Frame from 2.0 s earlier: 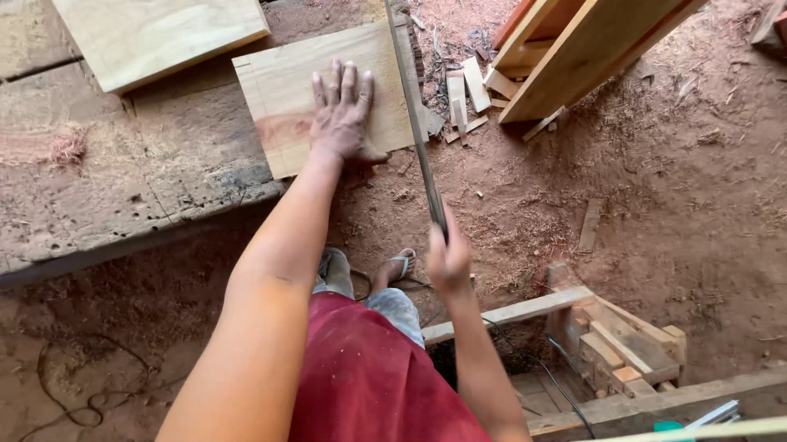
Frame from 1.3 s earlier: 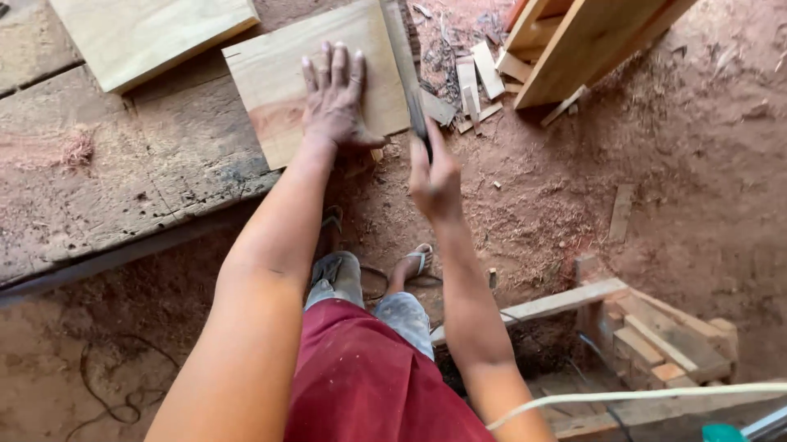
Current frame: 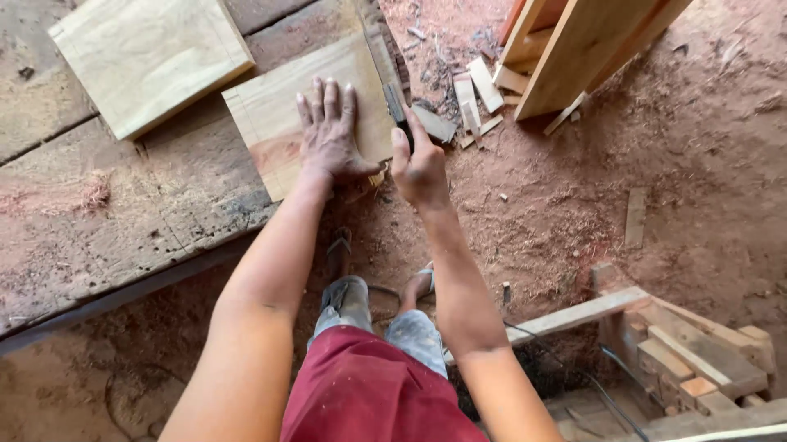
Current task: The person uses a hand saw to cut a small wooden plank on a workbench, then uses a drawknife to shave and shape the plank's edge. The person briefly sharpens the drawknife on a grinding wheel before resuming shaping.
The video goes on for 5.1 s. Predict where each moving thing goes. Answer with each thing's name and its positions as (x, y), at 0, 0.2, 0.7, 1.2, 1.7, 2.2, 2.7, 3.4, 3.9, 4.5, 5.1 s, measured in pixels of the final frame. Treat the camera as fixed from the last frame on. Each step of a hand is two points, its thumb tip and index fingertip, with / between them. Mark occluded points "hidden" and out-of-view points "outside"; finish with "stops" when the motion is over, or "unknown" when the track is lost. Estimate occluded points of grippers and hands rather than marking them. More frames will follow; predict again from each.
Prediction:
hand saw: (385, 74) (398, 131) (363, 54) (387, 94) (420, 200) (377, 80) (363, 28) (353, 19) (379, 79) (409, 178) (423, 209)
small wooden plank with reddish streak: (314, 113) (315, 111) (310, 123) (319, 132) (319, 116) (320, 107) (313, 118) (317, 124) (318, 121) stops
left hand: (384, 169)/(349, 84) (384, 177)/(351, 84) (375, 179)/(349, 93) (383, 187)/(359, 101) (379, 155)/(354, 84) (382, 167)/(356, 81) (375, 174)/(353, 89) (374, 173)/(354, 97) (381, 179)/(354, 92) (383, 180)/(353, 99) (381, 174)/(352, 92)
right hand: (399, 132)/(406, 106) (423, 225)/(426, 194) (390, 126)/(395, 96) (407, 177)/(412, 153) (448, 320)/(457, 289) (405, 171)/(408, 144) (392, 101)/(400, 81) (374, 94)/(394, 68) (402, 164)/(394, 151) (426, 271)/(430, 245) (451, 309)/(453, 279)

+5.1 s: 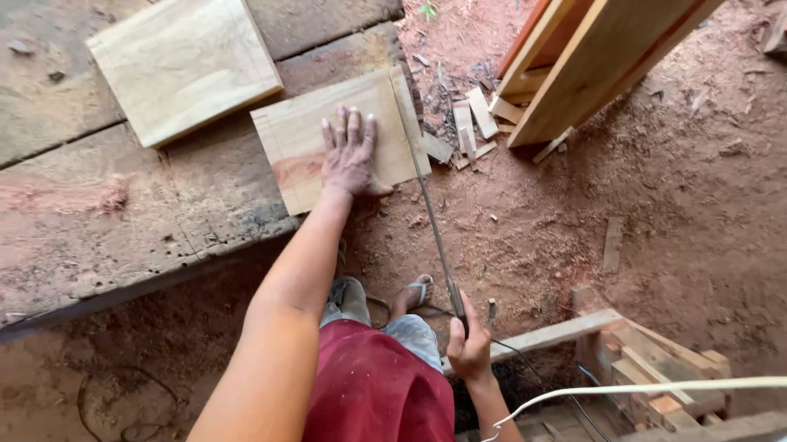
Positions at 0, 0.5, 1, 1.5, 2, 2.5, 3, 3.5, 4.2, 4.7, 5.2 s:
hand saw: (434, 227) (439, 186) (451, 138) (446, 197) (442, 166) (490, 263) (558, 433) outside outside outside outside
small wooden plank with reddish streak: (341, 139) (345, 140) (347, 143) (352, 145) (351, 147) (352, 142) (362, 174) (370, 185) (281, 73) stops
left hand: (395, 194)/(371, 119) (398, 196)/(374, 117) (398, 199)/(377, 123) (398, 197)/(375, 123) (390, 200)/(373, 126) (396, 196)/(381, 126) (421, 209)/(420, 192) (386, 206)/(387, 190) (412, 268)/(415, 248) (425, 281)/(426, 259) (420, 287)/(426, 273)
right hand: (459, 320)/(460, 292) (446, 262)/(449, 234) (439, 213)/(440, 189) (447, 265)/(448, 239) (434, 230)/(435, 207) (474, 304)/(485, 285) (478, 441)/(488, 435) outside outside outside outside

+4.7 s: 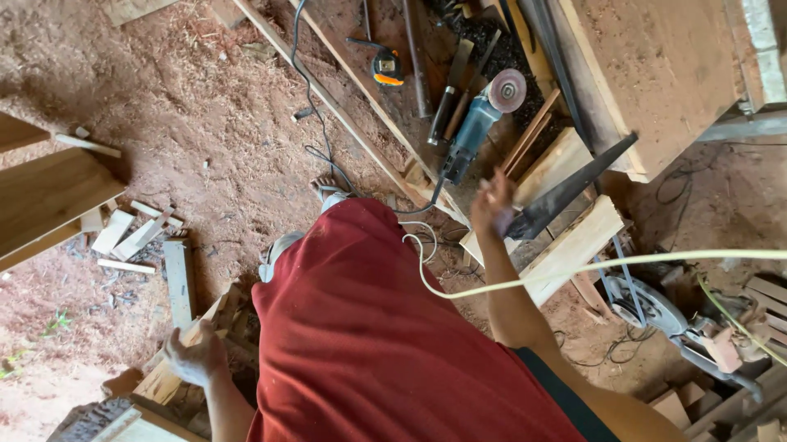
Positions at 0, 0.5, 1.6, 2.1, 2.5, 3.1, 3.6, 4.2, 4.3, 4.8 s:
small wooden plank with reddish streak: (145, 428) (145, 428) (145, 428) (145, 428) outside outside outside stops
wide chisel with black handle: (449, 93) (468, 100) outside outside outside outside outside outside outside outside
claw hammer: (416, 55) (416, 55) (407, 113) (353, 152) (301, 190) (203, 261) (170, 289) (103, 374) (96, 383) outside
left hand: (203, 320)/(179, 326) (209, 326)/(188, 329) (211, 413)/(204, 415) outside outside outside outside outside outside outside
right hand: (486, 190)/(496, 167) (437, 151)/(462, 111) (411, 169)/(417, 146) unknown

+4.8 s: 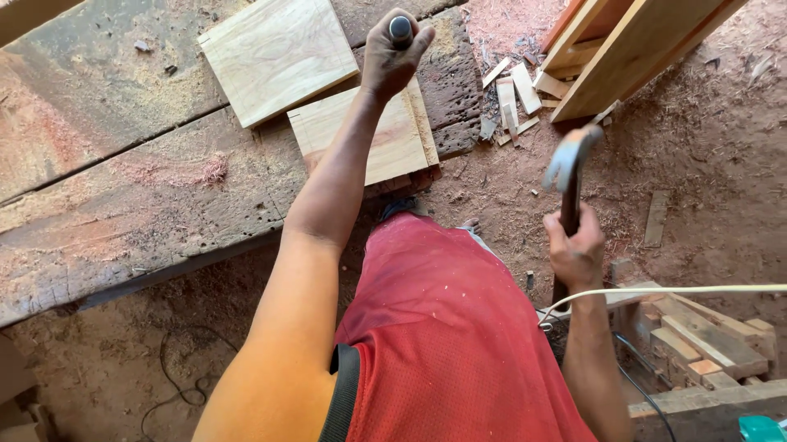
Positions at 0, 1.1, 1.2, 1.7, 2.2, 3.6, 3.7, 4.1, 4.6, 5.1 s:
wide chisel with black handle: (400, 34) (390, 18) (401, 28) (413, 47) (416, 51) (404, 27) (386, 19) (417, 44) (425, 56) (421, 52)
claw hammer: (569, 196) (510, 129) (516, 133) (513, 83) (462, 80) (465, 88) (486, 101) (522, 111) (524, 84) (459, 77)
left hand: (435, 28)/(417, 35) (429, 10)/(416, 23) (436, 18)/(421, 32) (444, 43)/(429, 52) (437, 52)/(433, 56) (426, 22)/(417, 31) (415, 9)/(407, 26) (449, 42)/(435, 54) (445, 54)/(438, 62) (446, 55)/(433, 65)
right hand: (548, 215)/(558, 214) (507, 165)/(527, 126) (511, 166)/(533, 127) (517, 130)/(547, 87) (467, 128)/(483, 78) (467, 128)/(485, 79) (480, 141)/(499, 94) (515, 143)/(543, 102) (519, 125)/(547, 75) (475, 127)/(490, 87)

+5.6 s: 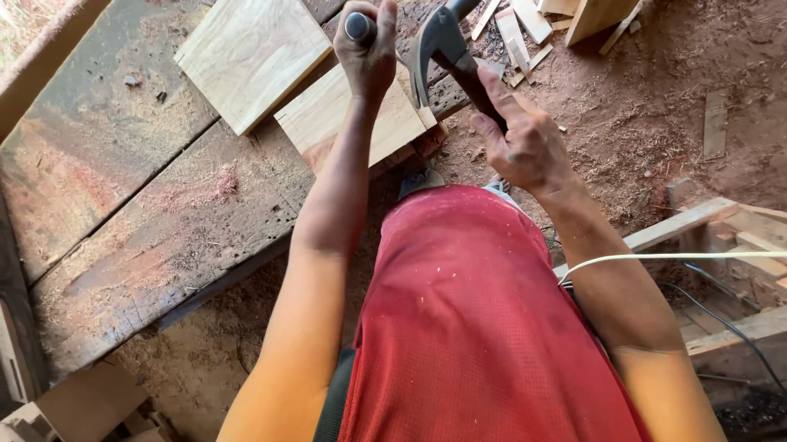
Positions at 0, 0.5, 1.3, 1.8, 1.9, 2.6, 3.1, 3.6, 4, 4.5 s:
wide chisel with black handle: (359, 29) (378, 51) (375, 58) (384, 71) (386, 74) (398, 90) (383, 66) (370, 39) (359, 16) (478, 228)
claw hammer: (465, 74) (473, 56) (470, 75) (429, 96) (431, 98) (477, 85) (474, 101) (448, 115) (596, 184) (534, 414)
left hand: (391, 8)/(382, 29) (402, 46)/(396, 53) (405, 38)/(395, 58) (419, 68)/(409, 82) (427, 77)/(418, 77) (418, 79)/(415, 87) (412, 44)/(405, 63) (428, 88)/(419, 93) (408, 19)/(405, 43) (492, 250)/(490, 229)
right hand: (477, 119)/(487, 67) (482, 114)/(510, 54) (480, 125)/(492, 72) (450, 137)/(455, 95) (448, 135)/(453, 93) (480, 147)/(507, 100) (482, 148)/(494, 103) (461, 159)/(465, 119) (573, 214)/(607, 187) (533, 400)/(528, 402)

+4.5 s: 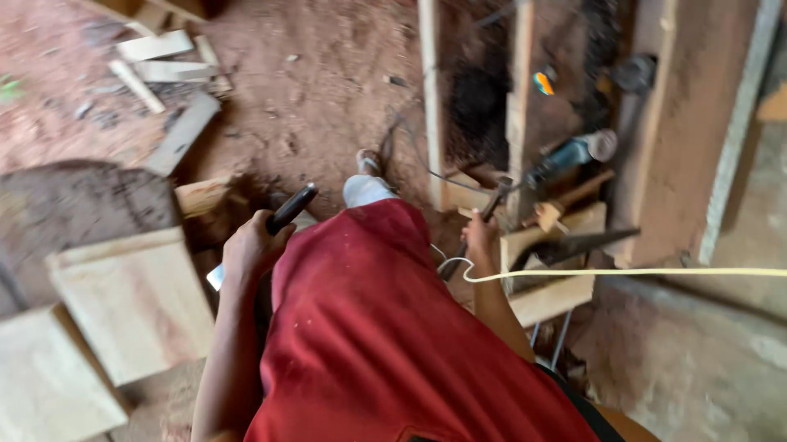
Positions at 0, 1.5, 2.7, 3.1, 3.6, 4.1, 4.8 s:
small wooden plank with reddish streak: (133, 304) (133, 304) (92, 275) (109, 277) (128, 271) (121, 272) (131, 274)
wide chisel with black handle: (262, 236) (266, 245) (154, 235) (164, 231) (160, 233) (167, 198) (194, 210)
claw hammer: (483, 219) (514, 60) (514, 60) hidden hidden hidden hidden
left hand: (290, 229)/(271, 220) (290, 238)/(277, 226) (151, 321)/(86, 346) (59, 278)/(23, 297) (81, 255)/(38, 278) (74, 259)/(33, 281) (74, 261)/(41, 284)
right hand: (476, 209)/(479, 212) (313, 248)/(286, 224) (213, 258)/(192, 230) (210, 232)/(184, 212) (201, 233)/(179, 216) (217, 224)/(204, 204) (220, 217)/(214, 200)

